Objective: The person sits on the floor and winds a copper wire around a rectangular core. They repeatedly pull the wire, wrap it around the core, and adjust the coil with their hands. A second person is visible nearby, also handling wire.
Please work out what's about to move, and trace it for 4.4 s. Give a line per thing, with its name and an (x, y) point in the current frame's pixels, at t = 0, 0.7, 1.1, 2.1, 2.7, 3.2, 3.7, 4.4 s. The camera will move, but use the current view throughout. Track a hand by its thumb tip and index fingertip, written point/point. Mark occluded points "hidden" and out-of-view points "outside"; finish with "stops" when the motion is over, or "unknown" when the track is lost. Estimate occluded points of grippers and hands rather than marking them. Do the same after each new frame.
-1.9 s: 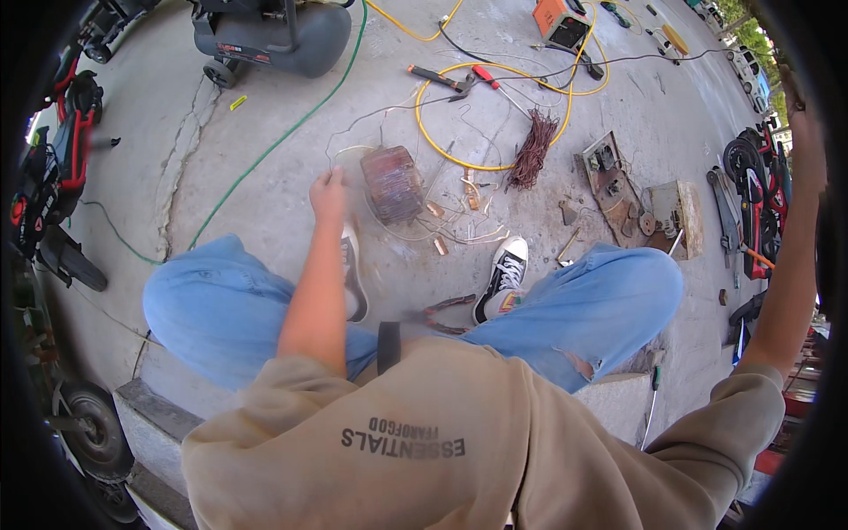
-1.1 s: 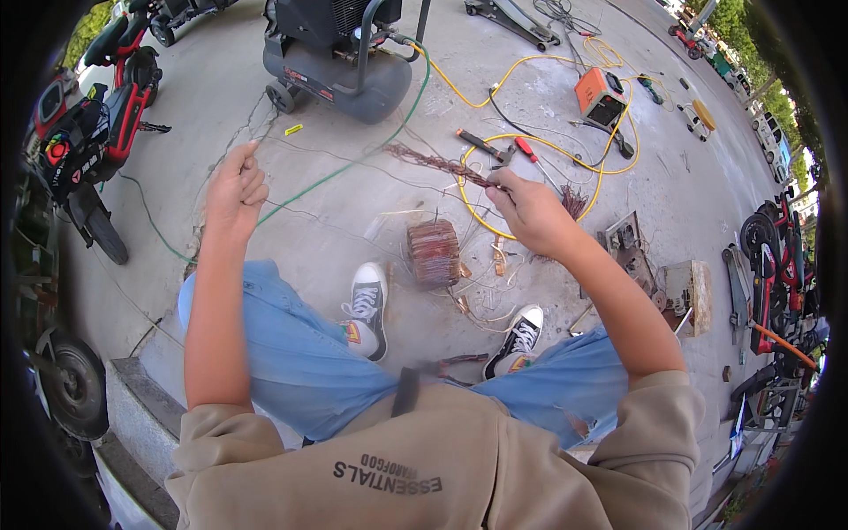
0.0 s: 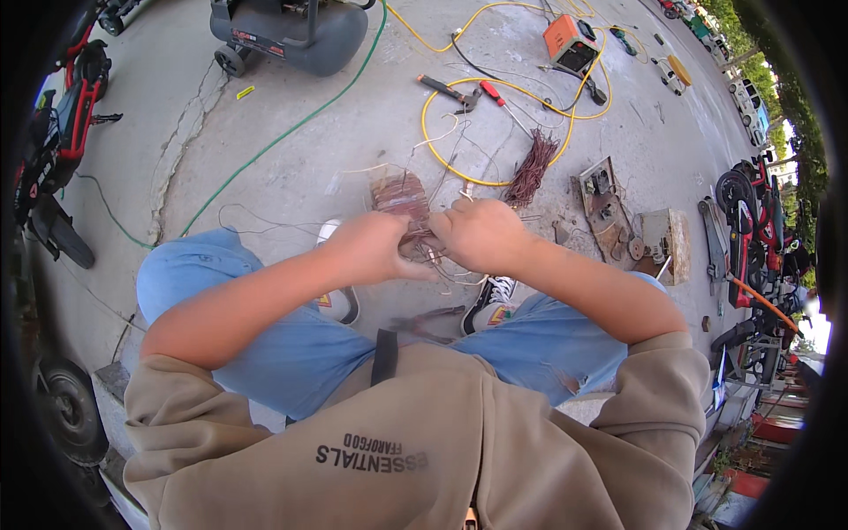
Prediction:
thin copper wire bundle: (421, 238) (401, 288) (388, 256) (333, 149) (319, 160) (288, 168) (334, 116) (391, 144)
left hand: (427, 279)/(400, 248) (390, 308)/(376, 303) (370, 272)/(366, 262) (283, 85)/(305, 102) (275, 57)/(297, 121) (197, 47)/(201, 91) (199, 80)/(213, 104) (461, 193)/(440, 184)
right hand: (443, 246)/(439, 225) (407, 299)/(406, 255) (390, 265)/(400, 247) (356, 182)/(357, 211) (307, 177)/(311, 141) (277, 183)/(291, 209) (411, 79)/(436, 124) (360, 90)/(397, 88)

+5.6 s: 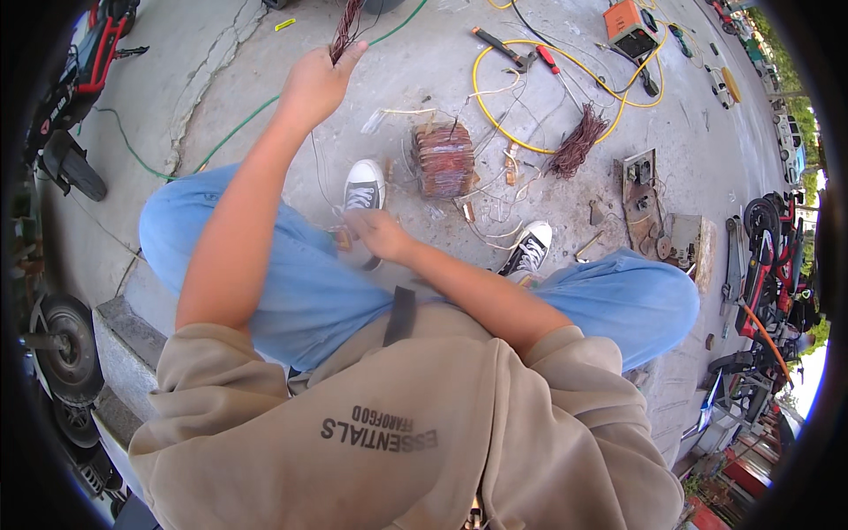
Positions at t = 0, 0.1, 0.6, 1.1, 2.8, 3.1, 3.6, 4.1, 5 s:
thin copper wire bundle: (344, 32) (335, 34) (448, 75) (444, 100) (432, 80) (374, 61) (380, 101) (483, 84) (480, 82)
loose copper wire strand: hidden hidden hidden hidden hidden hidden hidden (605, 123) (609, 93)
left hand: (368, 45)/(335, 78) (360, 49)/(329, 81) (467, 132)/(445, 140) (476, 139)/(443, 154) (425, 92)/(413, 81) (370, 63)/(366, 64) (381, 100)/(383, 92) (478, 51)/(482, 28) (440, 164)/(420, 161)
right hand: (345, 214)/(350, 228) (374, 177)/(377, 198) (517, 19)/(526, 44) (532, 74)/(536, 27) (569, 149)/(567, 167) (527, 138)/(527, 135) (513, 102)/(513, 93) (628, 107)/(618, 111) (648, 84)/(644, 79)

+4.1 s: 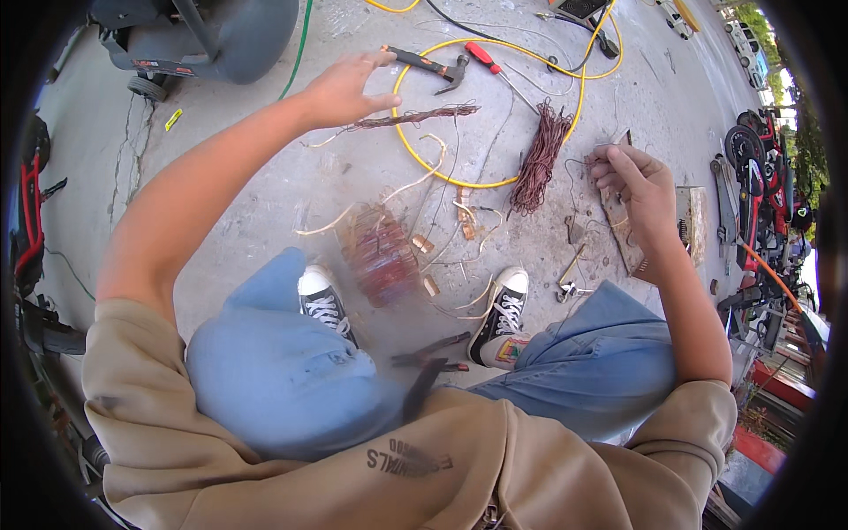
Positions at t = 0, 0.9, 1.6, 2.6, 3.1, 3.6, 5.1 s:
copper-wound rectangular core: (379, 254) (375, 246) (369, 251) (349, 256) (361, 264) (357, 252) (331, 258)
loose copper wire strand: (578, 172) (579, 123) (425, 202) (398, 213) (405, 228) (406, 214) (375, 246)
left hand: (387, 102)/(384, 61) (384, 252)/(363, 241) (350, 230)/(344, 233) (326, 236)/(340, 235) (372, 294)/(361, 261) (315, 270)/(317, 271) (309, 253)/(315, 251)
right hand: (609, 146)/(594, 148) (636, 105)/(626, 90) (427, 206)/(444, 207) (403, 186)/(399, 215) (417, 192)/(424, 220) (428, 189)/(413, 216) (377, 266)/(358, 261)

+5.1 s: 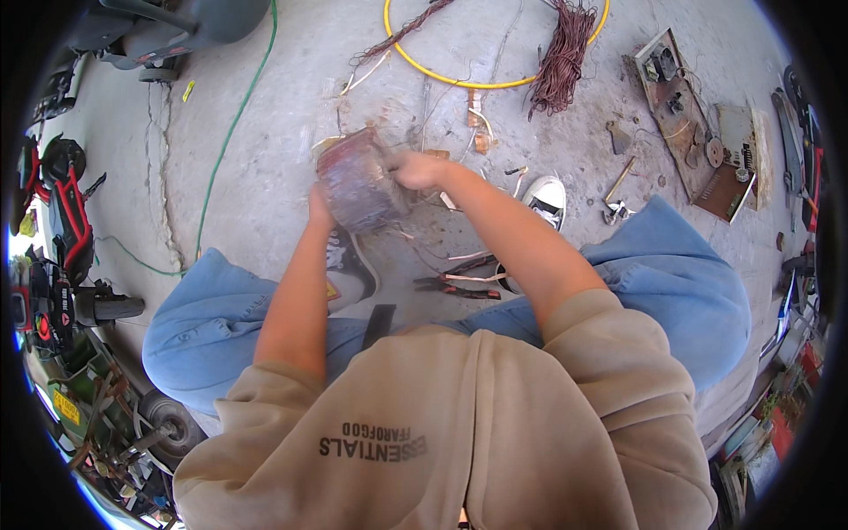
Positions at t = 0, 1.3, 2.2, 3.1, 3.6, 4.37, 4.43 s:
loose copper wire strand: (392, 162) (303, 147) (403, 152) (408, 131) (381, 116) (313, 150) (311, 151)
left hand: (336, 179)/(343, 177) (304, 165)/(317, 174) (348, 177)/(354, 174) (300, 163)/(306, 163) (392, 165)/(390, 142) (271, 161)/(262, 135) (291, 165)/(290, 149)
right hand: (394, 181)/(376, 179) (297, 141)/(302, 152) (402, 177)/(389, 167) (415, 120)/(420, 122) outside (335, 128)/(322, 147) (327, 133)/(320, 155)

